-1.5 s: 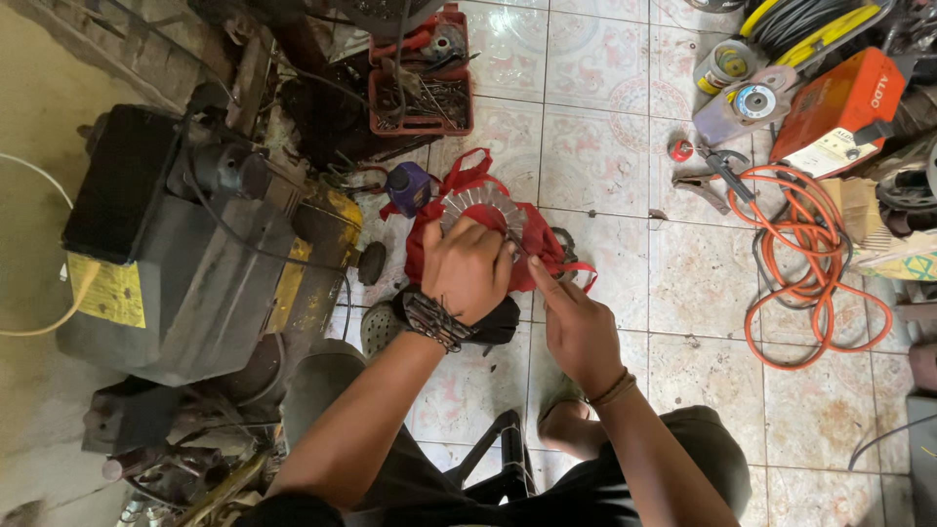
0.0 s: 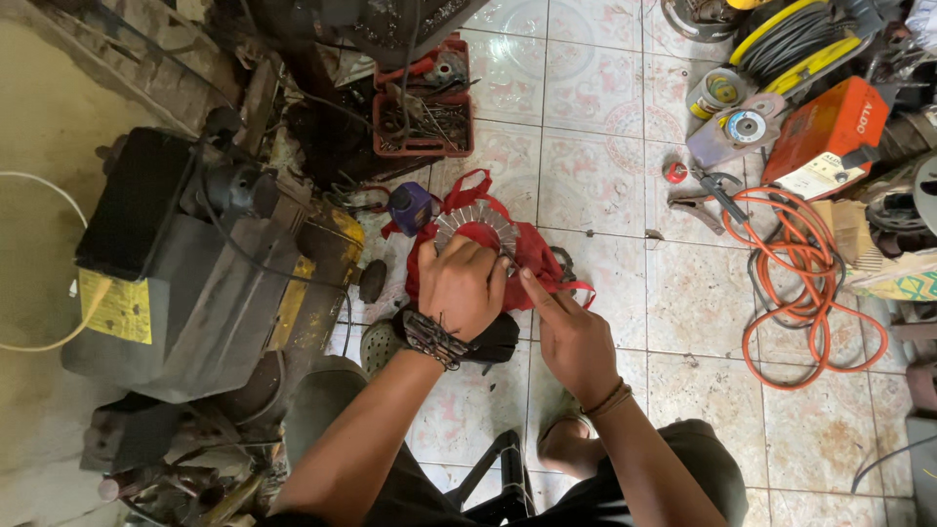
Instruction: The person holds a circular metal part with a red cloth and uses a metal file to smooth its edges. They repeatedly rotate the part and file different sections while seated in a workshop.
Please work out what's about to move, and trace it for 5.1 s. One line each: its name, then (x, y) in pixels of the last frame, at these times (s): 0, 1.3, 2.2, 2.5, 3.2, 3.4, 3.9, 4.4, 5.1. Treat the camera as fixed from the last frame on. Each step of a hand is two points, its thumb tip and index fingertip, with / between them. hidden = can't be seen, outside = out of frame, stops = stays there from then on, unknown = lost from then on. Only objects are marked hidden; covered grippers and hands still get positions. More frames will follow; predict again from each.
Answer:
slotted metal ring: (476, 240) (464, 231) (482, 247) (470, 232) (464, 231) (483, 240) (460, 227) stops
hacksaw blade used as a file: (526, 274) (528, 278) (526, 275) (529, 276) (530, 280) (527, 269) (530, 276) (546, 274) (533, 283)
left hand: (506, 259)/(492, 275) (494, 250)/(482, 264) (511, 263)/(498, 277) (501, 251)/(487, 266) (493, 245)/(483, 262) (513, 260)/(499, 274) (489, 242)/(477, 258) (487, 251)/(478, 259) (482, 243)/(476, 262)
right hand: (548, 312)/(520, 271) (554, 319)/(525, 276) (548, 315)/(523, 274) (553, 316)/(527, 275) (554, 319)/(528, 277) (548, 309)/(525, 267) (554, 314)/(528, 274) (564, 311)/(543, 271) (558, 320)/(531, 278)

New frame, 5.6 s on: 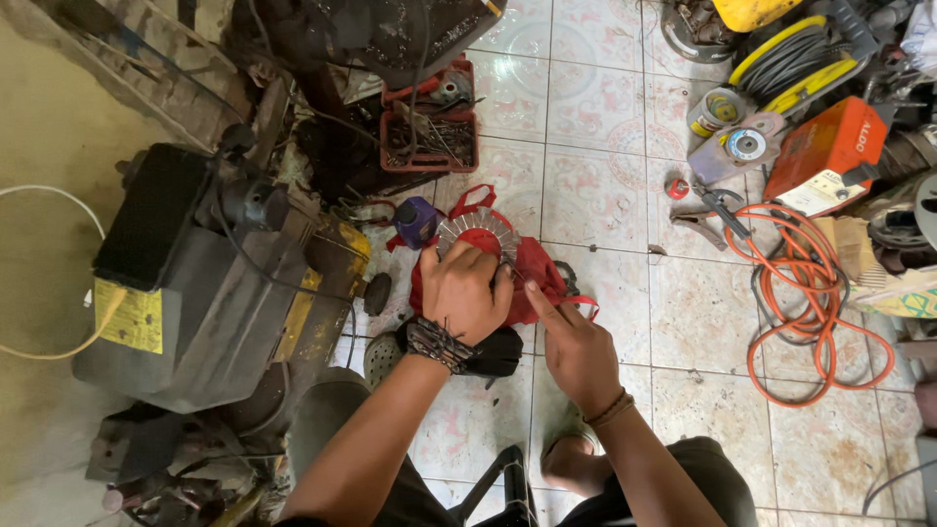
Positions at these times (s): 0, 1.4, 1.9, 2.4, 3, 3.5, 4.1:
slotted metal ring: (477, 246) (488, 254) (475, 246) (488, 257) (474, 248) (458, 232) (478, 244)
hacksaw blade used as a file: (530, 287) (531, 287) (538, 294) (530, 286) (536, 294) (557, 286) (545, 289)
left hand: (506, 268)/(494, 280) (514, 274)/(503, 288) (500, 265)/(491, 278) (515, 275)/(505, 289) (501, 266)/(491, 280) (494, 258)/(478, 260) (511, 273)/(493, 278)
right hand: (555, 325)/(528, 286) (555, 323)/(529, 284) (561, 330)/(536, 292) (551, 326)/(527, 287) (560, 334)/(536, 292) (578, 324)/(555, 285) (564, 323)/(540, 285)

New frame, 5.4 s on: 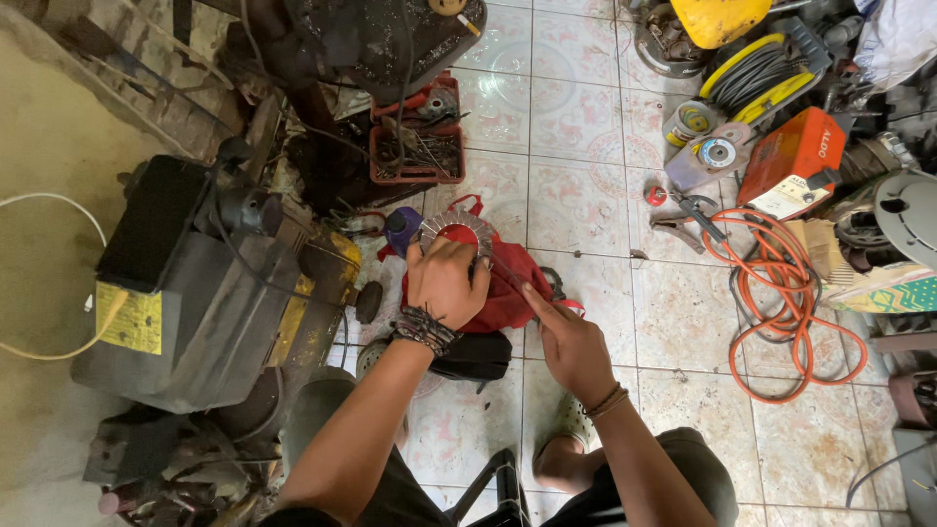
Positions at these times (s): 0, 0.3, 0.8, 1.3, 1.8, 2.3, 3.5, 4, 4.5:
slotted metal ring: (455, 244) (456, 245) (460, 248) (472, 253) (464, 249) (466, 251) (479, 255) (461, 249) (470, 253)
left hand: (482, 259)/(474, 271) (480, 261)/(472, 270) (488, 270)/(477, 277) (498, 278)/(486, 283) (491, 275)/(479, 278) (495, 275)/(483, 280) (505, 280)/(494, 285) (489, 268)/(479, 278) (497, 272)/(486, 281)
right hand: (550, 326)/(525, 287) (546, 325)/(521, 286) (542, 320)/(517, 283) (538, 317)/(513, 279) (540, 317)/(515, 282) (543, 319)/(517, 282) (537, 309)/(513, 275) stops

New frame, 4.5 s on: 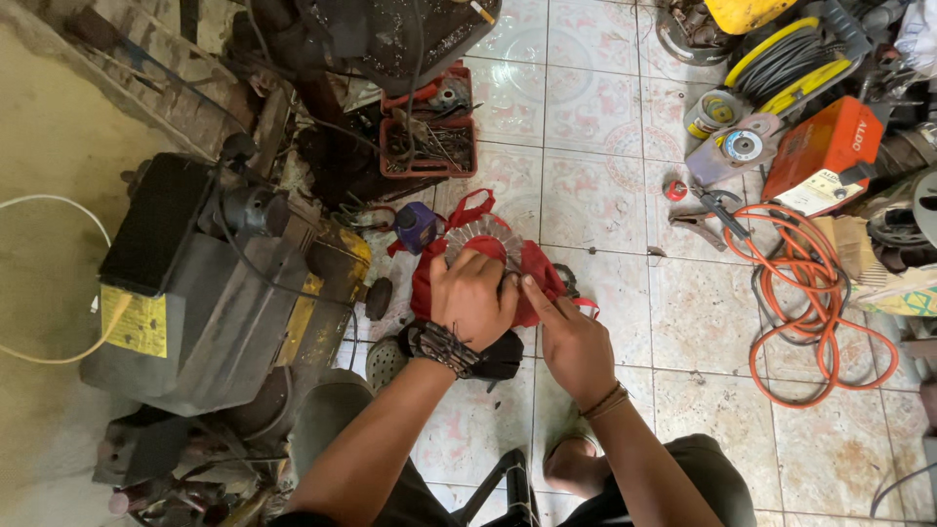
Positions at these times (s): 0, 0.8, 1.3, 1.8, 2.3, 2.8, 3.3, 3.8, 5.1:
slotted metal ring: (483, 255) (464, 247) (482, 259) (482, 257) (481, 256) (472, 250) (486, 258) (476, 250) (483, 257)
left hand: (512, 275)/(500, 284) (493, 266)/(483, 279) (511, 281)/(498, 292) (510, 278)/(498, 288) (506, 277)/(496, 286) (500, 273)/(488, 281) (516, 283)/(503, 288) (505, 270)/(495, 277) (514, 278)/(502, 285)

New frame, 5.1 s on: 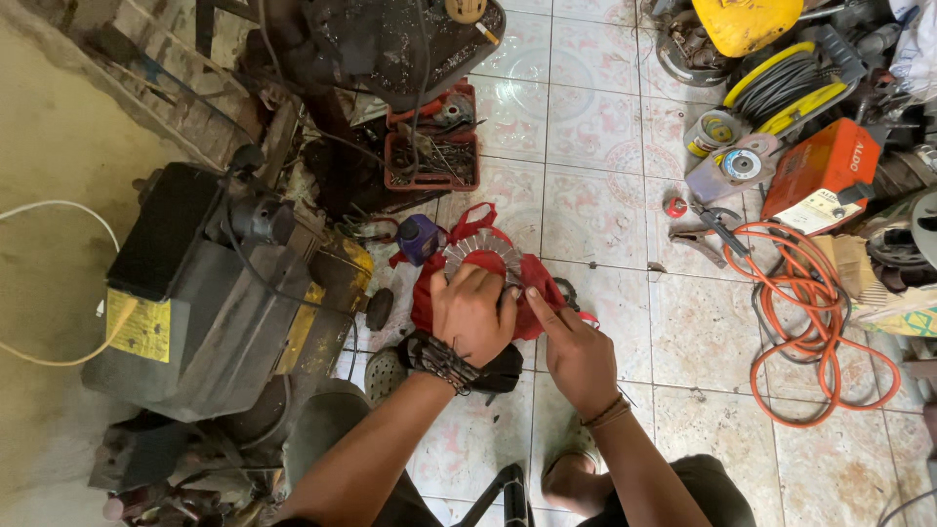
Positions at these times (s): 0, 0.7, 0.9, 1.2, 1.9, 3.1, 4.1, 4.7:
slotted metal ring: (482, 269) (476, 259) (482, 261) (479, 261) (526, 301) (559, 296) (533, 266) (525, 264)
hacksaw blade used as a file: (530, 293) (562, 296) (549, 300) (552, 295) (600, 294) (620, 296) (566, 320) (558, 316)
left hand: (512, 291)/(500, 297) (507, 290)/(492, 288) (511, 293)/(496, 290) (509, 295)/(494, 292) (541, 343)/(528, 332) (564, 329)/(573, 311) (526, 304)/(529, 302) (525, 303)/(526, 307)
right hand: (556, 325)/(530, 290) (578, 332)/(562, 296) (573, 334)/(548, 297) (574, 331)/(551, 291) (587, 324)/(612, 281) (597, 320)/(637, 281) (565, 311)/(551, 347) (553, 313)/(553, 346)

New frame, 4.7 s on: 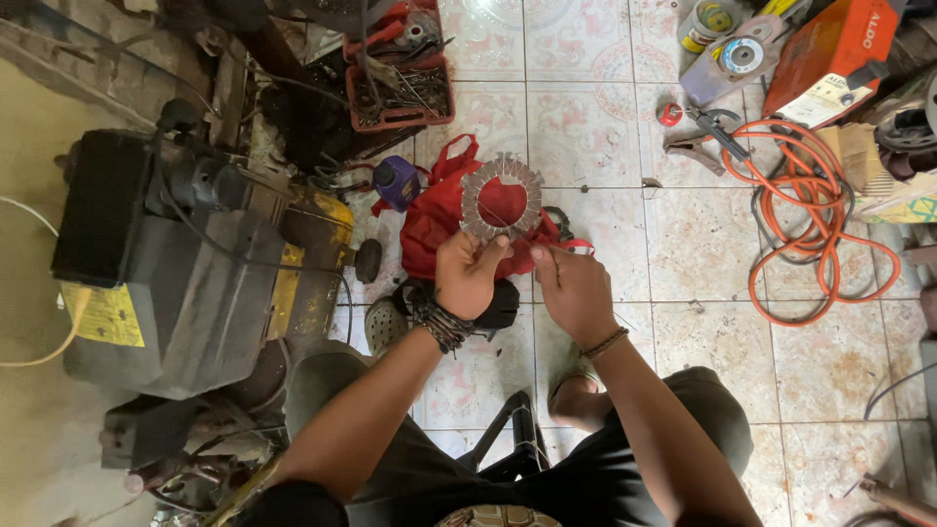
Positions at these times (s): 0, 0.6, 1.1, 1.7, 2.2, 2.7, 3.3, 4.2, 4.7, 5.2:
slotted metal ring: (501, 199) (496, 199) (435, 170) (455, 175) (461, 177) (408, 158) (466, 178) (497, 195) (526, 217) (522, 233)
hacksaw blade used as a file: (542, 250) (543, 251) (545, 253) (545, 255) (539, 248) (557, 245) (540, 253) (551, 237) (592, 238) (579, 230)
left hand: (505, 241)/(507, 245) (499, 236)/(501, 243) (447, 214)/(450, 224) (455, 222)/(457, 216) (465, 218)/(468, 219) (425, 198)/(426, 199) (472, 218)/(475, 218) (503, 233)/(504, 249) (511, 244)/(469, 196) (536, 263)/(534, 252)
right hand: (535, 248)/(540, 282) (536, 245)/(544, 281) (545, 245)/(544, 283) (547, 250)/(549, 283) (536, 247)/(543, 279) (556, 240)/(562, 271) (536, 248)/(546, 277) (534, 249)/(521, 234) (570, 237)/(569, 242) (559, 246)/(559, 255)

